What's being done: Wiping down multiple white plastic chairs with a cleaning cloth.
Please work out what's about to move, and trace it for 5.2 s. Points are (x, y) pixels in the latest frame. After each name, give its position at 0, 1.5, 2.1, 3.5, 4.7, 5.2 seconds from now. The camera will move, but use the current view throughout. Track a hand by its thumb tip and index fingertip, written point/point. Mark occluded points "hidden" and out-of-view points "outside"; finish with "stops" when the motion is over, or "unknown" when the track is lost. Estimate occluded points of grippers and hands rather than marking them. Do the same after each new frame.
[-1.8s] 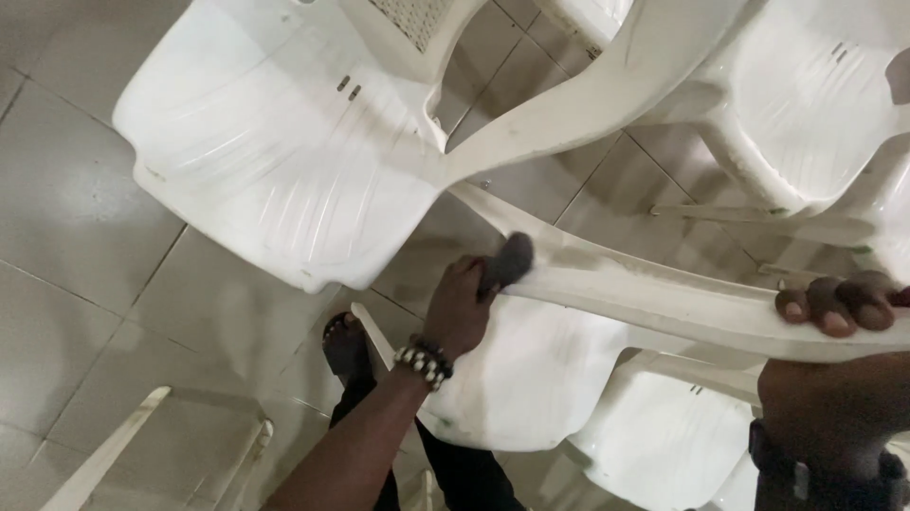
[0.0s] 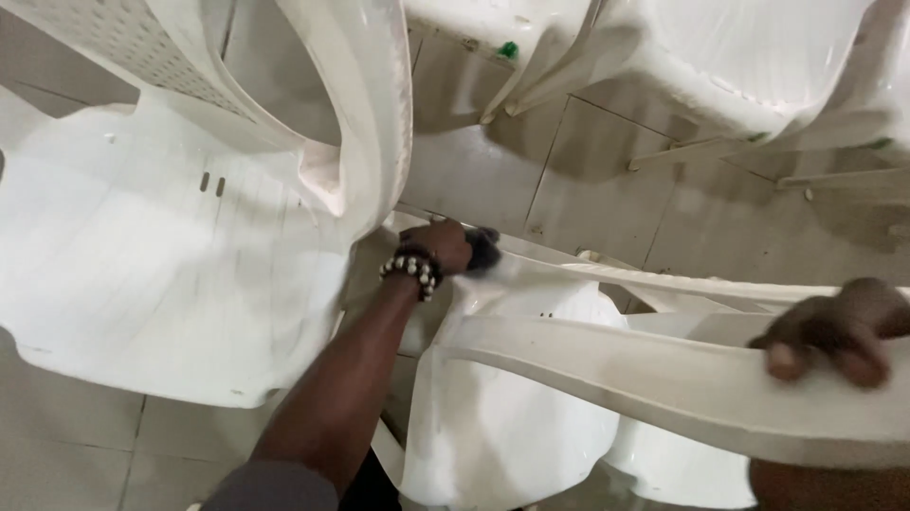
dark grey cleaning cloth: (479, 250) (358, 491) (365, 384) (759, 397) (827, 420) (696, 435)
white plastic chair with yellow sticker: (555, 341) (537, 262) (504, 307) stops
white plastic chair with woven back: (690, 451) (690, 451) (690, 451) (690, 451) outside outside
left hand: (466, 243)/(458, 244) outside (362, 449)/(364, 440) (887, 443)/(882, 405) outside outside
right hand: outside/(900, 362) (381, 163)/(446, 102) outside (743, 473)/(741, 455) (768, 406)/(791, 391) (652, 429)/(655, 404)

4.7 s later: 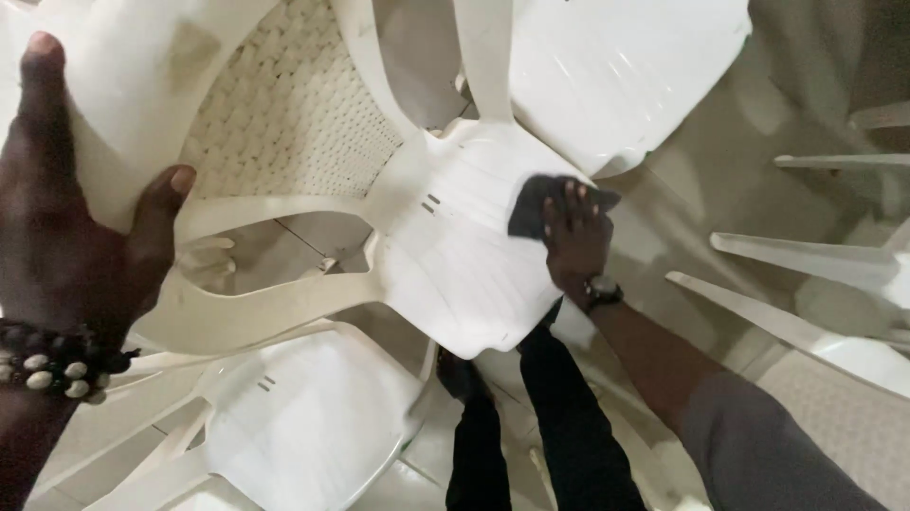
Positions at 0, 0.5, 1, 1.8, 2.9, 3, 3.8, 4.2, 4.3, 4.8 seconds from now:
dark grey cleaning cloth: (552, 206) (440, 351) (443, 185) (425, 203) outside (72, 23) (408, 44) (456, 169) (452, 167) (342, 257)
white plastic chair with woven back: (415, 199) (390, 206) (402, 212) (380, 194) (352, 259) (336, 255) (374, 242) (375, 230) (380, 233) (368, 230)
left hand: (174, 183)/(27, 64) (159, 167)/(11, 54) (205, 155)/(77, 53) (203, 147)/(44, 25) outside/(83, 196) outside/(72, 202) (79, 227)/(80, 237) (97, 210)/(98, 234) (106, 210)/(103, 234) (110, 202)/(113, 225)
right hand: (543, 230)/(542, 200) (454, 363)/(423, 346) (417, 208)/(414, 175) (397, 211)/(399, 180) (49, 228)/outside (193, 75)/outside (422, 68)/(434, 33) (459, 187)/(471, 164) (447, 182)/(469, 169) (343, 248)/(335, 240)

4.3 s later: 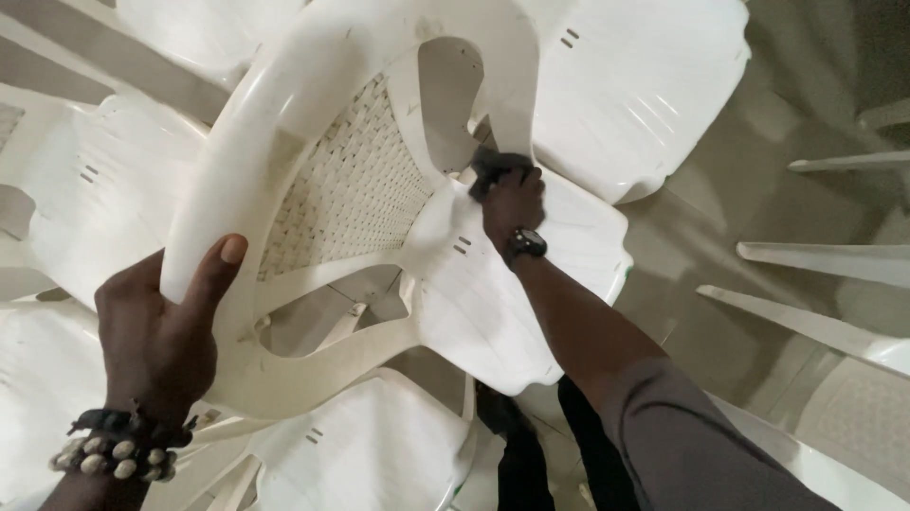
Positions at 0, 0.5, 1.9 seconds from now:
dark grey cleaning cloth: (496, 170) (404, 267) (418, 138)
left hand: (237, 240)/(226, 263) (241, 233)/(235, 254) (237, 221)/(214, 241)
right hand: (491, 186)/(511, 171) (401, 260)/(393, 253) (403, 174)/(416, 144)

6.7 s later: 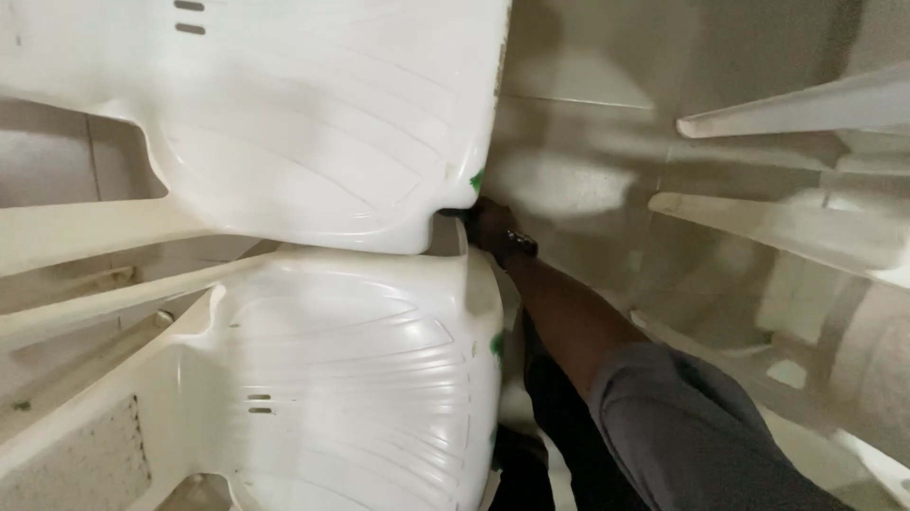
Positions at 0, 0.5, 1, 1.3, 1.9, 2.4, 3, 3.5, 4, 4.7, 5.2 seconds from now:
dark grey cleaning cloth: (458, 216) (464, 203) (352, 116) (265, 258) (193, 108) (347, 353) hidden hidden hidden hidden hidden
white plastic chair with woven back: hidden hidden (76, 393) outside outside outside outside stops
right hand: (452, 212)/(457, 222) (470, 204)/(465, 186) (312, 193)/(282, 124) (280, 320)/(220, 253) (181, 164)/(140, 79) (370, 379)/(322, 330) unknown

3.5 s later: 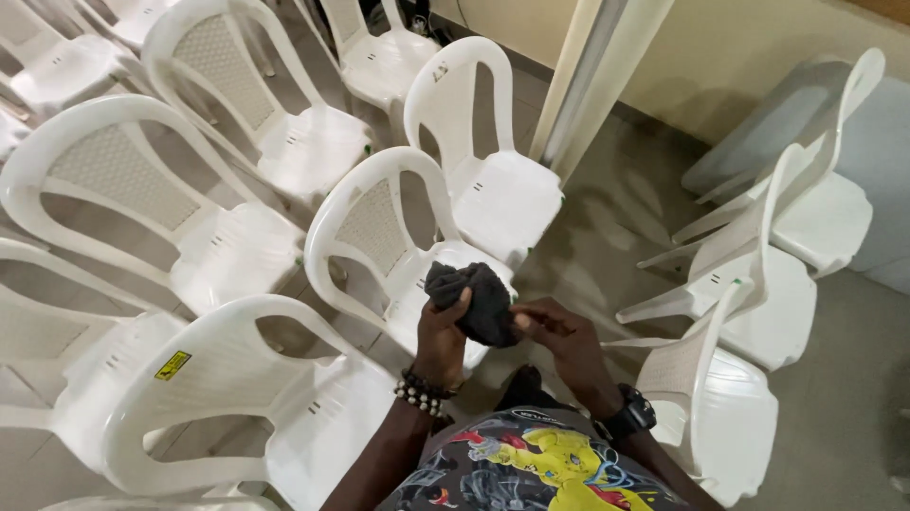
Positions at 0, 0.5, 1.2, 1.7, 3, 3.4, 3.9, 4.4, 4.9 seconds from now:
dark grey cleaning cloth: (473, 301) (462, 341) (513, 311) (519, 302) (474, 316) (465, 281) (503, 285) (546, 266) (509, 278)
left hand: (465, 294)/(473, 276) (468, 344)/(459, 315) (508, 317)/(508, 295) (517, 320)/(489, 284) (443, 327)/(422, 303) (386, 271)/(402, 240) (500, 297)/(487, 276) (492, 265)/(488, 242) (469, 296)/(480, 272)
right hand: (520, 328)/(512, 312) (490, 326)/(484, 312) (550, 314)/(543, 298) (557, 284)/(552, 271) (521, 298)/(512, 276) (523, 189)/(488, 191) (530, 266)/(507, 265) (546, 213)/(526, 207) (529, 217)/(514, 230)

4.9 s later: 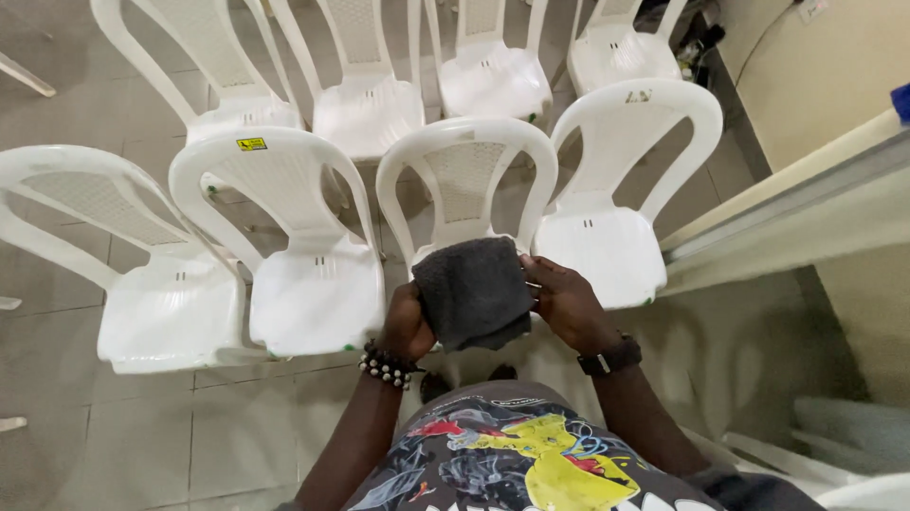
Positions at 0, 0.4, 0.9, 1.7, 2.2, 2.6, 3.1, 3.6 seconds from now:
dark grey cleaning cloth: (473, 292) (468, 302) (493, 282) (539, 266) (587, 288) (591, 281) (566, 269) (468, 301)
white plastic chair with woven back: (464, 230) (464, 230) (464, 230) (464, 230) (464, 230) (456, 235) (437, 261) (451, 311)
left hand: (434, 276)/(460, 267) (444, 283)/(476, 264) (473, 289)/(494, 256) (505, 273)/(498, 253) (445, 192)/(419, 175) (459, 142)/(432, 147) (422, 211)/(403, 226) (438, 304)/(410, 313)
right hand: (531, 261)/(513, 261) (513, 271)/(508, 263) (532, 280)/(526, 244) (561, 254)/(541, 251) (594, 275)/(580, 272) (603, 268)/(589, 264) (572, 250)/(561, 246) (495, 310)/(499, 319)

